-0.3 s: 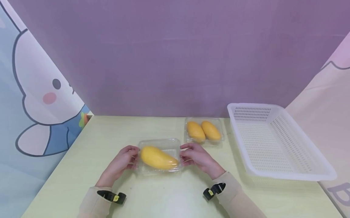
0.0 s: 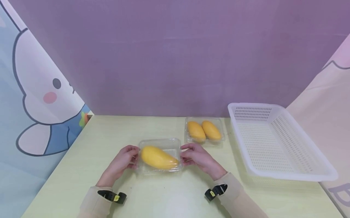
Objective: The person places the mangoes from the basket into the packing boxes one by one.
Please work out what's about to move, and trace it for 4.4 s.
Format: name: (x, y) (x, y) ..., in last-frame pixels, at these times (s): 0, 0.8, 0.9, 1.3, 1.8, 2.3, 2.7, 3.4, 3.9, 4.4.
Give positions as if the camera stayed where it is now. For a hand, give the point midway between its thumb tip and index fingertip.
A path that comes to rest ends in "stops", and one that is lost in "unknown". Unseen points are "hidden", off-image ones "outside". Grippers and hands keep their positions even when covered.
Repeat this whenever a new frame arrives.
clear plastic box with one large mango: (159, 157) (159, 156) (159, 156) (159, 156) (160, 156) (160, 154) (161, 150) (161, 147) (160, 145) hidden
right hand: (180, 152) (179, 163) (178, 163) (178, 163) (178, 164) (178, 162) (178, 160) (177, 156) (177, 153) unknown

